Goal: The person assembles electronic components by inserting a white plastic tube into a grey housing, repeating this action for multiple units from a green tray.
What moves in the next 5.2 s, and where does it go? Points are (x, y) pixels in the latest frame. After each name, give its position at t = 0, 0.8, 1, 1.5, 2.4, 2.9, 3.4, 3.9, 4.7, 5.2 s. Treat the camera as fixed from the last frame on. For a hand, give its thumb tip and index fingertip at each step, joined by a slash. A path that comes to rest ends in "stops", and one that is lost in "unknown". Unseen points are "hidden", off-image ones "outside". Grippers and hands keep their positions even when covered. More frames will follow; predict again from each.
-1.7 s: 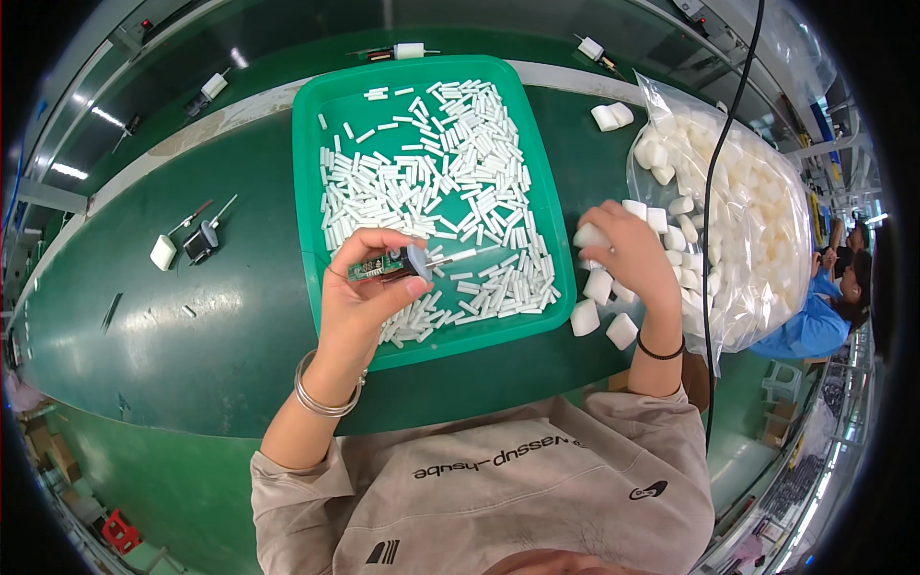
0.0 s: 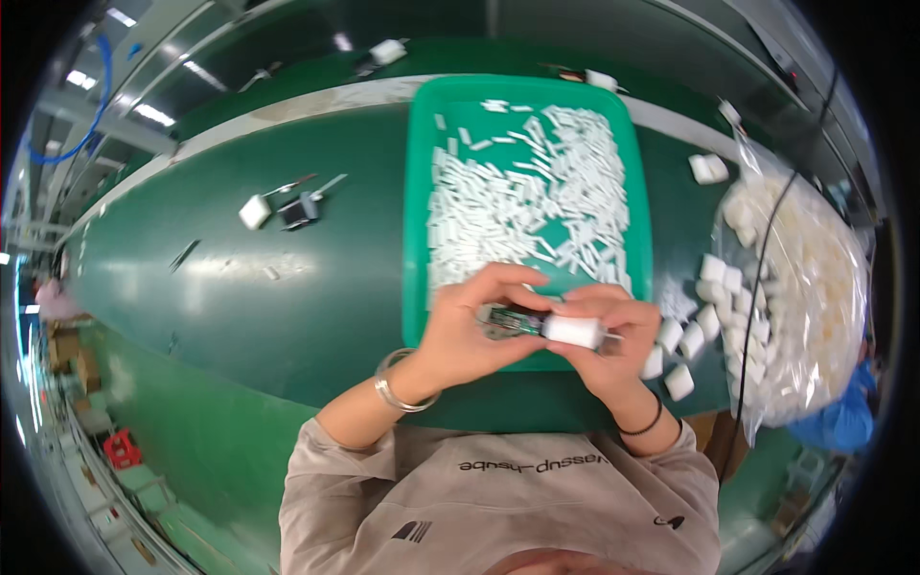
circuit board unit with grey cap: (517, 322) (253, 35) (324, 80) stops
circuit board unit with grey cap: (264, 73) (264, 73) outside (391, 56) (460, 251) (496, 298) (502, 291) (500, 279) (486, 292) (500, 317)
white foam sleeve: (574, 331) (264, 30) (338, 71) stops
white foam sleeve: (668, 335) (668, 335) (668, 335) (668, 335) (668, 335) (668, 335) (668, 335) (684, 274) (559, 292) (557, 323)
thin white plastic tube: hidden hidden hidden hidden (546, 298) (545, 313) (548, 310) (559, 296) (563, 307) (557, 326)
left hand: (539, 343)/(541, 282) (257, 91)/(209, 97) (299, 71)/(281, 50) (406, 86)/(387, 66) (493, 278)/(484, 240) (530, 332)/(523, 294) (517, 316)/(514, 282) (525, 304)/(522, 268) (523, 317)/(518, 278) (528, 341)/(523, 300)
right hand: (551, 342)/(586, 327) (539, 339)/(539, 295) (541, 347)/(539, 324) (535, 331)/(538, 306) (558, 307)/(557, 291) (556, 322)/(567, 308) (683, 347)/(681, 317) (682, 272)/(692, 252) (555, 308)/(566, 272) (546, 338)/(577, 300)

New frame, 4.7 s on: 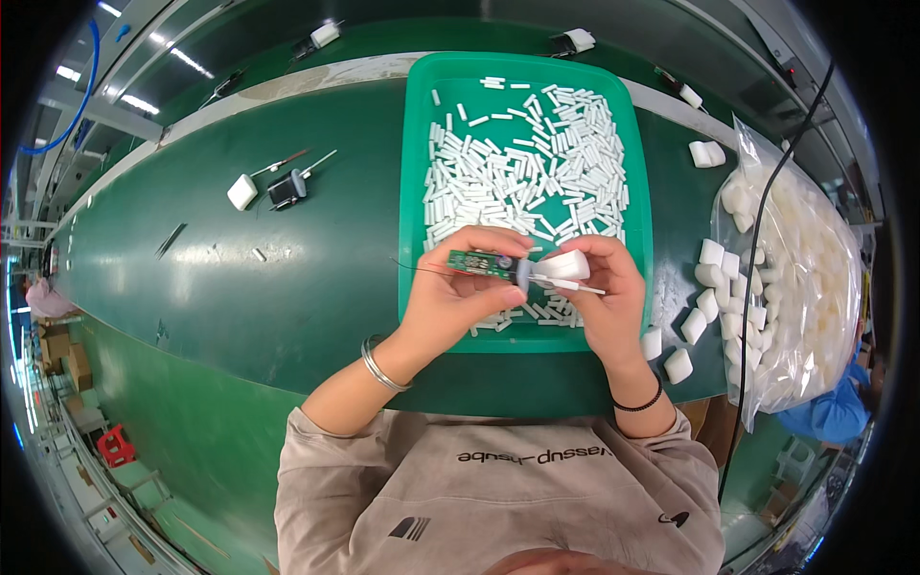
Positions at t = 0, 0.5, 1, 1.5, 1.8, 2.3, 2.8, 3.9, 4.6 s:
circuit board unit with grey cap: (489, 266) (509, 292) (497, 301) (224, 86) (217, 86) (190, 98) stops
circuit board unit with grey cap: (287, 190) (287, 190) (287, 190) (287, 190) (287, 190) (287, 184) (505, 252) (516, 290) (537, 272)
white foam sleeve: (563, 267) (569, 297) (559, 305) (241, 72) (227, 74) (199, 84) stops
thin white plastic tube: (566, 285) (559, 305) hidden hidden hidden hidden hidden hidden hidden
thin white plastic tube: (260, 254) (260, 254) (260, 254) (260, 254) (260, 254) (260, 254) hidden (405, 250) (443, 257)
left hand: (524, 295)/(519, 254) (529, 320)/(523, 278) (528, 320)/(530, 286) (236, 81)/(220, 88) (237, 82)/(217, 74) (281, 208)/(297, 171) (315, 250)/(277, 212) (375, 218)/(397, 197) (434, 259)/(433, 227)
right hand: (555, 287)/(567, 249) (549, 318)/(582, 277) (534, 331)/(564, 308) (533, 319)/(537, 269) (534, 318)/(533, 272) (526, 307)/(527, 273) (502, 271)/(507, 231) (509, 298)/(512, 273) (528, 278)/(537, 255)

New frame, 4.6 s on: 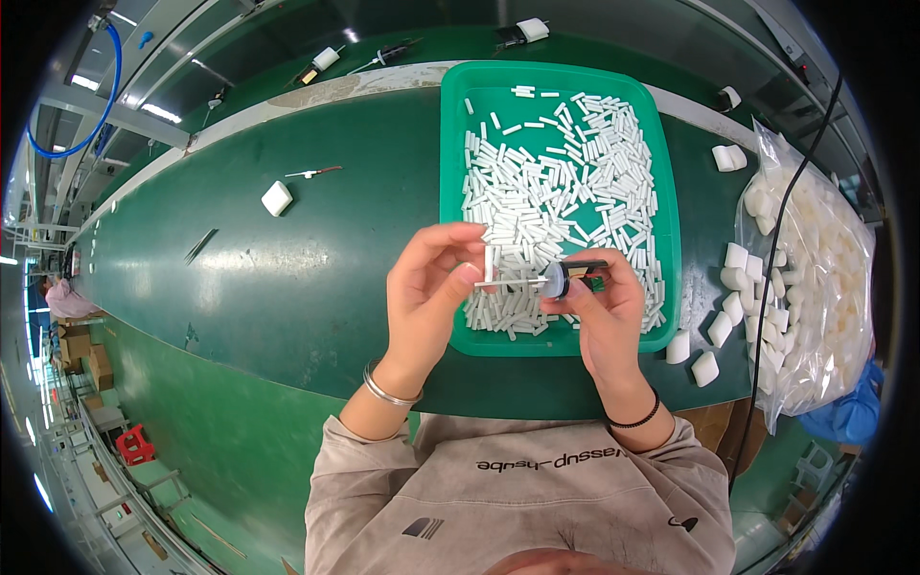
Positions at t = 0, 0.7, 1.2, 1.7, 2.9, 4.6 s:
circuit board unit with grey cap: (574, 277) (606, 264) (523, 249) (458, 222) (510, 284) (614, 253)
thin white plastic tube: hidden hidden hidden (548, 261) (553, 281) (628, 265)
left hand: (478, 265)/(476, 234) (524, 238)/(553, 232) (527, 264)/(526, 219) (487, 236)/(476, 186) (537, 305)/(524, 238) (599, 274)/(579, 203)
right hand: (566, 283)/(573, 260) (605, 265)/(647, 198) (554, 256)/(582, 160) (538, 278)/(545, 264) (572, 280)/(576, 267) (724, 281)/(736, 264)

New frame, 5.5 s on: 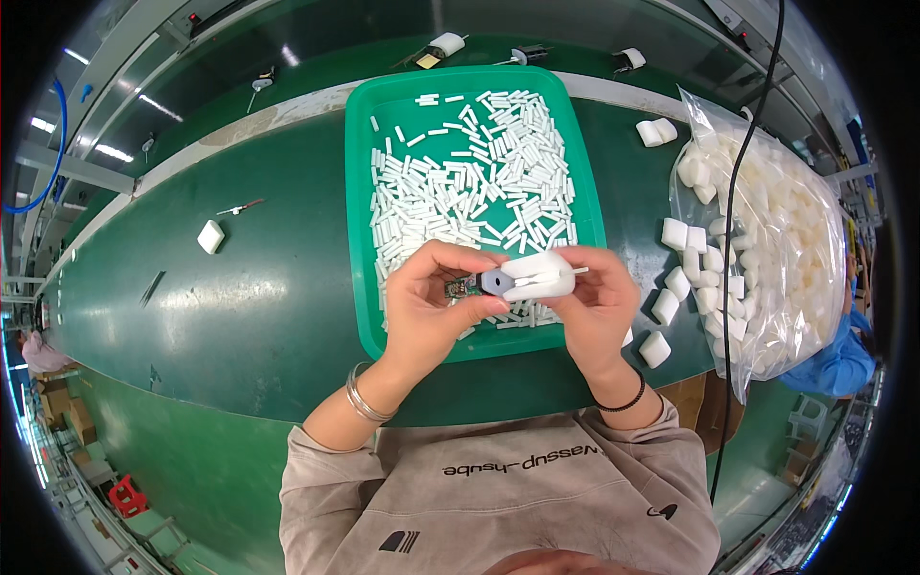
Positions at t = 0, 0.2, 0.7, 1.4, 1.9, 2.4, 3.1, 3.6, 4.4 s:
circuit board unit with grey cap: (477, 285) (484, 290) (388, 174) (236, 87) stops
circuit board unit with grey cap: (529, 56) (529, 56) (529, 56) (529, 56) outside (410, 202) (428, 226) (462, 254) (472, 281)
white foam sleeve: (539, 276) (543, 287) (454, 178) (237, 78) stops
thin white plastic tube: hidden hidden hidden hidden hidden (520, 258) (522, 261) (511, 274) (521, 287)
left hand: (504, 307)/(482, 263) (514, 314)/(501, 269) (454, 226)/(449, 188) (523, 38)/(509, 24) (549, 13)/(532, 10) (436, 218)/(408, 164) (462, 259)/(425, 186) (495, 289)/(467, 223) (512, 313)/(492, 264)
right hand: (539, 291)/(558, 247) (532, 309)/(565, 278) (500, 294)/(554, 203) (501, 337)/(505, 312) (505, 310)/(500, 299) (531, 259)/(532, 257) (536, 265)/(539, 263) (527, 275)/(532, 265) (541, 302)/(544, 283)

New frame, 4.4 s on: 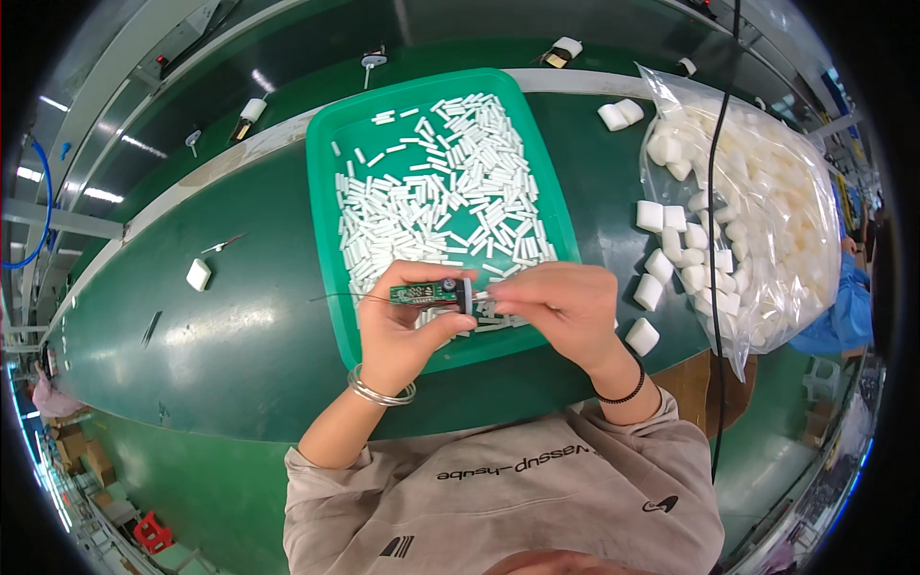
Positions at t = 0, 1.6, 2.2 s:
circuit board unit with grey cap: (433, 295) (438, 314) (172, 179)
white foam sleeve: (650, 216) (505, 313) (179, 155)
left hand: (475, 321)/(450, 277) (473, 333)/(463, 293) (167, 165)/(150, 194)
right hand: (504, 307)/(504, 288) (482, 350)/(495, 307) (484, 349)/(468, 311)

